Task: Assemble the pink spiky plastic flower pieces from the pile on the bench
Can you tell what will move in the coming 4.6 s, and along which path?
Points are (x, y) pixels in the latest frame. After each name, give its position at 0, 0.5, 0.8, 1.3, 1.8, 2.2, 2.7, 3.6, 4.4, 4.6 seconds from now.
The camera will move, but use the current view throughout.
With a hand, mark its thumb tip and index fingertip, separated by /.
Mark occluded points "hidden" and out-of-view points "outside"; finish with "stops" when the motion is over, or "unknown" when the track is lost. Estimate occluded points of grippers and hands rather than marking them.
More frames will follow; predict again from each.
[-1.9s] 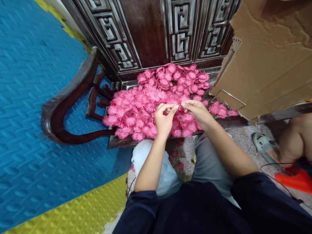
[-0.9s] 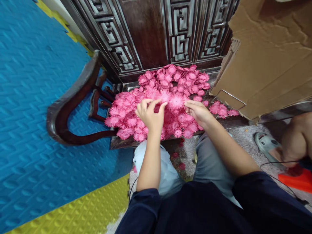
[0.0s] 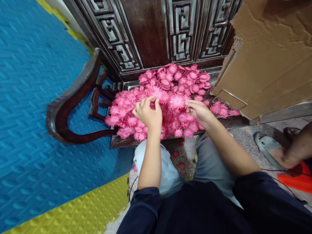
stack of pink spiky flower pieces: (177, 101) (182, 104) (181, 103) (183, 96) (177, 101) (180, 104) stops
left hand: (158, 100)/(155, 98) (182, 106)/(178, 105) (180, 105)/(178, 106) (163, 102)/(164, 103) (163, 100)/(158, 97) (181, 105)/(177, 103) (180, 106)/(179, 105) (178, 106)/(179, 108) stops

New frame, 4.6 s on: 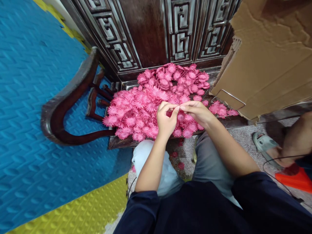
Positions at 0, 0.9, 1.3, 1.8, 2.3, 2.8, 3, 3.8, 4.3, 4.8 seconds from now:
pink spiky flower piece: hidden hidden hidden hidden hidden hidden hidden hidden (159, 98) (152, 92)
left hand: (180, 106)/(179, 109) (178, 105)/(179, 106) (178, 106)/(177, 108) (178, 107)/(175, 110) (182, 108)/(177, 110) (178, 105)/(179, 107) (178, 105)/(177, 108) (175, 105)/(176, 109) (154, 103)/(156, 106) (154, 96)/(151, 95)
right hand: (181, 108)/(180, 107) (182, 106)/(182, 108) (183, 104)/(184, 107) (182, 106)/(180, 107) (181, 106)/(180, 109) (184, 103)/(183, 108) (180, 105)/(179, 107) (180, 104)/(181, 108) (188, 100)/(190, 101) (186, 102)/(188, 102)

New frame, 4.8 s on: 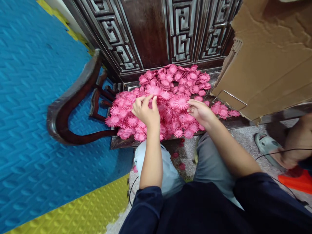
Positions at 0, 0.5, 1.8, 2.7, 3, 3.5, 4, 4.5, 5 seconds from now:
left hand: (156, 96)/(152, 95) (180, 106)/(177, 104) (176, 107)/(177, 107) (179, 108)/(180, 111) (183, 108)/(180, 111) (181, 106)/(177, 110) (180, 105)/(179, 106) (183, 109)/(181, 106) (183, 108)/(181, 108)
right hand: (187, 102)/(189, 103) (185, 104)/(186, 104) (180, 108)/(181, 107) (180, 108)/(182, 109) (180, 108)/(183, 110) (181, 110)/(182, 110) (182, 108)/(182, 109) stops

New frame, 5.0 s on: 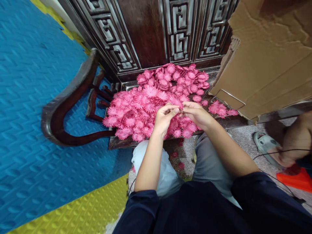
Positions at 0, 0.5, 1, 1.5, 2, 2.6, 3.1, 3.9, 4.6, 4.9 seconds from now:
stack of pink spiky flower pieces: (178, 105) (177, 104) (184, 98) (177, 105) (175, 103) (180, 105) (179, 105) stops
pink spiky flower piece: hidden hidden (143, 98) (149, 92) stops
left hand: (179, 109)/(178, 108) (176, 105)/(176, 108) (144, 102)/(146, 104) (141, 97)/(140, 98) (149, 99)/(143, 98) (180, 107)/(178, 106) (179, 107)/(178, 106) (178, 107)/(176, 110) stops
right hand: (180, 109)/(180, 110) (176, 109)/(179, 106) (186, 99)/(189, 103) (180, 104)/(184, 107) (180, 104)/(183, 107) stops

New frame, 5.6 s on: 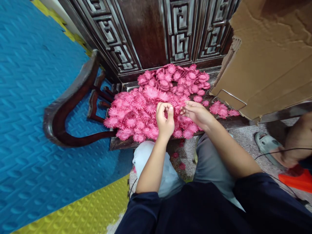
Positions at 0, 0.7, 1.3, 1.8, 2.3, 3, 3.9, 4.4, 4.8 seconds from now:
pink spiky flower piece: hidden hidden hidden hidden hidden (152, 98) (166, 100) hidden hidden
left hand: (173, 106)/(173, 110) (124, 103)/(125, 102) (144, 102)/(145, 101) (176, 107)/(177, 110) (174, 106)/(173, 112) (146, 104)/(148, 105) (164, 105)/(163, 109) (180, 108)/(177, 111) (182, 109)/(178, 111)
right hand: (182, 107)/(184, 108) (187, 102)/(190, 104) (182, 108)/(184, 109) (182, 107)/(182, 108) (186, 101)/(188, 103) (187, 100)/(189, 100) (185, 100)/(186, 102) (179, 108)/(178, 106) (180, 109)/(180, 109)

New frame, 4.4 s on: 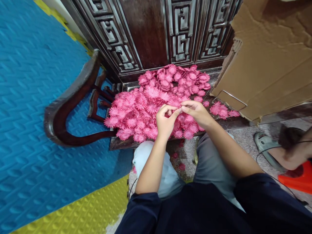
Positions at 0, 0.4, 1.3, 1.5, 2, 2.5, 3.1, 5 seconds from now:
stack of pink spiky flower pieces: (180, 106) (181, 106) (176, 106) (179, 104) (181, 104) (179, 104) (187, 106) (197, 154)
pink spiky flower piece: hidden hidden hidden hidden (141, 104) (126, 100) (120, 106) hidden
left hand: (182, 108)/(178, 111) (183, 109)/(179, 111) (172, 104)/(169, 109) (175, 105)/(172, 110) (137, 105)/(139, 108) (125, 102)/(126, 104) (121, 109)/(117, 109) (171, 155)/(167, 151)
right hand: (180, 108)/(179, 107) (182, 109)/(181, 109) (178, 111)/(178, 108) (177, 110)/(179, 111) (183, 106)/(185, 109) (183, 107)/(184, 108) (191, 108)/(192, 109) (197, 155)/(194, 155)

